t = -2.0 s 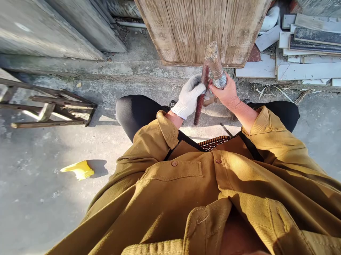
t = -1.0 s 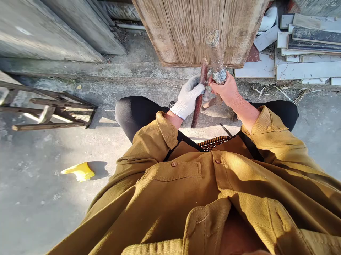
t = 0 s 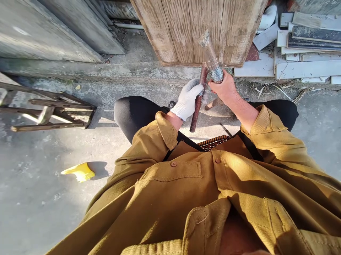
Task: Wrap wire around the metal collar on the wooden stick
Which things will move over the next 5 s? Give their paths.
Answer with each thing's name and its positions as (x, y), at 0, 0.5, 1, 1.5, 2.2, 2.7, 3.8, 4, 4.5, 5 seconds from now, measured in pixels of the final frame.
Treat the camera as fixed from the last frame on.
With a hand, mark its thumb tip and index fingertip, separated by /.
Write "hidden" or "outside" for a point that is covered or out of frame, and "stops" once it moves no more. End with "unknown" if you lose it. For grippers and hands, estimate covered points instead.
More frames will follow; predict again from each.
forked wooden stick with wire-wrapped metal collar: (216, 74) (214, 78) (220, 70) (227, 72) (223, 76) (224, 73) (218, 84) (218, 86) (212, 80) (209, 84)
reddish-brown rod wound with wire: (199, 96) (198, 97) (203, 91) (193, 96) (193, 95) (196, 98) (194, 103) (190, 100) (191, 102) (192, 106)
left hand: (205, 80)/(205, 84) (205, 78)/(207, 87) (203, 99)/(206, 90) (203, 88)/(200, 86) (197, 79)/(202, 78) (200, 101)/(206, 90) (196, 88)/(207, 85) (193, 83)/(203, 81) (194, 80)/(204, 83) (199, 85)/(205, 84)
right hand: (199, 82)/(208, 77) (202, 87)/(208, 81) (213, 81)/(217, 75) (223, 85)/(223, 80) (216, 89)/(218, 82) (219, 89)/(220, 85) unknown

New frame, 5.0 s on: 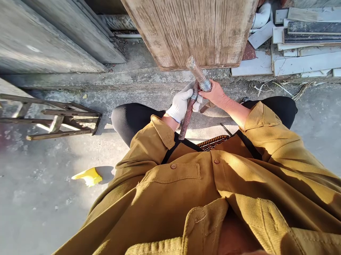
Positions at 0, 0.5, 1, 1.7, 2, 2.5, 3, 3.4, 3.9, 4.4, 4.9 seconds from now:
forked wooden stick with wire-wrapped metal collar: (206, 85) (208, 82) (220, 74) (214, 79) (240, 53) (231, 70) (234, 68) (222, 67) (231, 56) (207, 79) (204, 83)
reddish-brown rod wound with wire: (190, 107) (192, 94) (192, 95) (184, 87) (196, 97) (188, 94) (186, 94) (188, 96) (186, 99) (191, 102) (191, 101)
left hand: (195, 86)/(202, 84) (198, 99)/(197, 91) (197, 84)/(198, 84) (192, 90)/(190, 84) (200, 102)/(203, 94) (187, 80)/(195, 81) (184, 76)/(194, 83) (185, 75)/(195, 85) (191, 82)/(192, 85) (193, 81)/(201, 90) (190, 77)/(199, 90)
right hand: (197, 94)/(201, 86) (204, 91)/(204, 83) (214, 88)/(216, 81) (210, 91)/(211, 84) (234, 71)/(235, 62) (230, 83)/(230, 77) (231, 83)/(230, 77) (220, 75)/(222, 68) (221, 68)/(221, 62) (203, 88)/(201, 80) (200, 90)/(199, 85)

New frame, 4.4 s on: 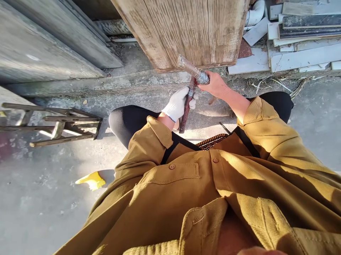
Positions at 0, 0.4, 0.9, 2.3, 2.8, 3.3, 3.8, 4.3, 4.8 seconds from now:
forked wooden stick with wire-wrapped metal collar: (203, 79) (201, 83) (208, 72) (202, 81) (201, 85) (208, 70) (214, 76) (208, 83) (210, 83)
reddish-brown rod wound with wire: (188, 102) (187, 102) (190, 94) (187, 101) (187, 101) (193, 99) (185, 95) (185, 97) (175, 84)
left hand: (189, 80)/(197, 90) (185, 77)/(196, 90) (195, 93)/(195, 91) (187, 82)/(192, 90) (185, 79)/(190, 89) (197, 102)/(196, 95) (185, 80)/(188, 83) (182, 79)/(189, 86) (186, 86)/(186, 91)
right hand: (200, 87)/(198, 80) (196, 89)/(196, 84) (204, 79)/(202, 70) (192, 89)/(195, 82) (195, 92)/(196, 86) (205, 79)/(204, 69) (213, 90)/(212, 83) (207, 93)/(206, 86) (210, 95)/(209, 88)

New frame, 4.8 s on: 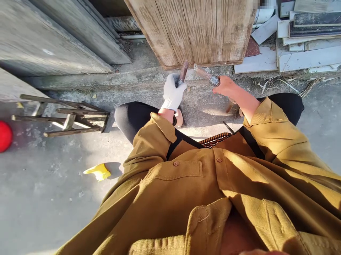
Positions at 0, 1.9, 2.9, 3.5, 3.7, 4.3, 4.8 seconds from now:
forked wooden stick with wire-wrapped metal collar: (215, 81) (216, 75) (221, 36) (268, 1) outside outside (235, 23)
reddish-brown rod wound with wire: (181, 81) (205, 113) stops
left hand: (192, 83)/(191, 89) (206, 82)/(204, 73) (208, 76)/(209, 78) (211, 63)/(216, 73) unknown
right hand: (215, 94)/(214, 87) (210, 91)/(214, 82) (217, 36)/(221, 44) (272, 3)/(252, 13) outside/(259, 5) outside (236, 22)/(228, 28)

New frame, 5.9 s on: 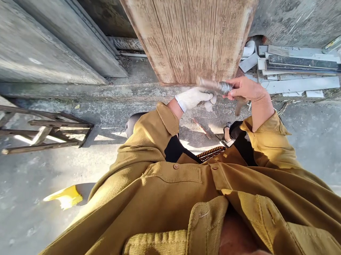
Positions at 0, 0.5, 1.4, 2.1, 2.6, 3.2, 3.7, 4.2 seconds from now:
forked wooden stick with wire-wrapped metal collar: (226, 88) (227, 76) (221, 87) (229, 81) (225, 115) (228, 77) (221, 84) (226, 83)
left hand: (219, 98)/(215, 101) (217, 94)/(214, 101) (210, 90)/(208, 91) (215, 104)/(212, 102) (214, 100)/(211, 102) (216, 97)/(218, 98) (213, 102)/(214, 102) (213, 100)/(213, 100)
right hand: (226, 98)/(223, 93) (226, 83)/(227, 83) (215, 97)/(220, 92) (224, 92)/(225, 88) (230, 120)/(225, 116) (223, 89)/(223, 86) (212, 97)/(217, 89) (220, 96)/(222, 88)

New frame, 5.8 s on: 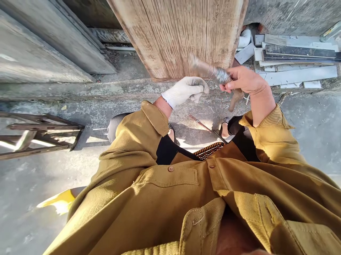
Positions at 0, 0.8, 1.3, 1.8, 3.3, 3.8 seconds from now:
forked wooden stick with wire-wrapped metal collar: (224, 77) (222, 68) (222, 63) (216, 113) (221, 92) (222, 66)
left hand: (208, 90)/(205, 93) (206, 105)/(207, 106) (208, 100)/(206, 102) (202, 98)/(201, 100) unknown

